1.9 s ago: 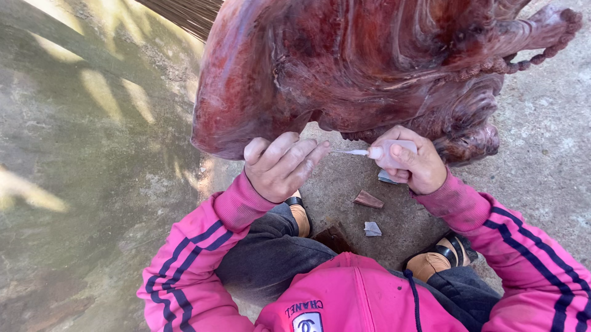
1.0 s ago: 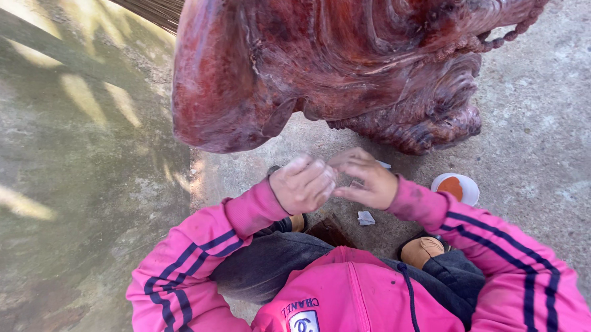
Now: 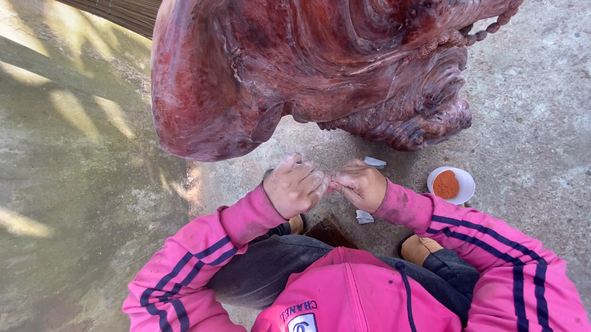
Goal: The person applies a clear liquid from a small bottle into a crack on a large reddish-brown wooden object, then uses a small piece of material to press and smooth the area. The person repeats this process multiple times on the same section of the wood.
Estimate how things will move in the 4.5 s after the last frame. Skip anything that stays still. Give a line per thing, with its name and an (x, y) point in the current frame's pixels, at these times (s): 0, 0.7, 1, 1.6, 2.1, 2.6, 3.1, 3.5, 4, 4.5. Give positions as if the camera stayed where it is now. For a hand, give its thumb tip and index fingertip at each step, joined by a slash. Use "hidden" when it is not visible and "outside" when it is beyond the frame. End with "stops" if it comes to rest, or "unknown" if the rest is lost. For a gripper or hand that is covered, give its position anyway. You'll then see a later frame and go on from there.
left hand: (321, 189)/(324, 179) (329, 172)/(319, 171) (332, 170)/(318, 171) (337, 178)/(317, 173) (328, 174)/(325, 168) (330, 178)/(332, 160) (324, 189)/(328, 176) (333, 189)/(329, 183) (313, 202)/(311, 207) (326, 174)/(323, 170)
right hand: (333, 187)/(331, 188) (335, 176)/(333, 173) (336, 176)/(335, 175) (338, 178)/(333, 176) (346, 176)/(339, 173) (340, 177)/(339, 174) (342, 183)/(340, 177) (344, 185)/(345, 182) (354, 172)/(356, 180) (353, 170)/(347, 171)

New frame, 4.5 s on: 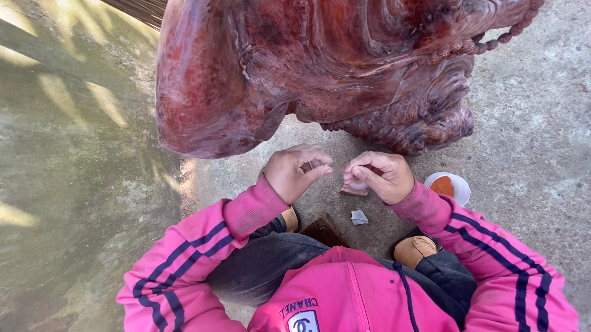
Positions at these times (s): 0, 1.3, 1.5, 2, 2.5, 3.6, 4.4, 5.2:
small translucent glue bottle with a long nozzle: (356, 183) (313, 183) (340, 151) (365, 66) (337, 5) (315, 14) (314, 17) (347, 39)
left hand: (330, 173)/(327, 168) (304, 163)/(301, 154) (271, 169)/(263, 163) (183, 124)/(181, 122) (193, 128)/(181, 129) (201, 128)/(185, 130) (202, 127)/(186, 128) (205, 126)/(188, 127)
right hand: (357, 170)/(351, 171) (350, 174)/(353, 145) (366, 156)/(369, 128) (355, 104)/(378, 57) (321, 81)/(350, 39) (316, 84)/(340, 36) (315, 84)/(340, 39) (349, 87)/(365, 56)

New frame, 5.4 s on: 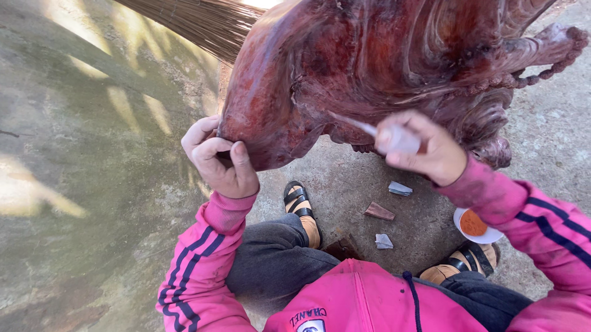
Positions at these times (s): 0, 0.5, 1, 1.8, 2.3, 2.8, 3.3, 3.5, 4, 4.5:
small translucent glue bottle with a long nozzle: (399, 140) (380, 205) (375, 205) (391, 134) (379, 122) (377, 120) (379, 117) (379, 118) stops
left hand: (242, 142)/(228, 143) (226, 148)/(215, 147) (230, 148)/(216, 142) (241, 148)/(228, 144) stops
right hand: (391, 160)/(387, 132) (373, 216)/(373, 195) (371, 218)/(369, 197) (371, 144)/(387, 113) (357, 133)/(375, 101) (355, 133)/(375, 99) (356, 129)/(377, 96) (355, 130)/(376, 98) stops

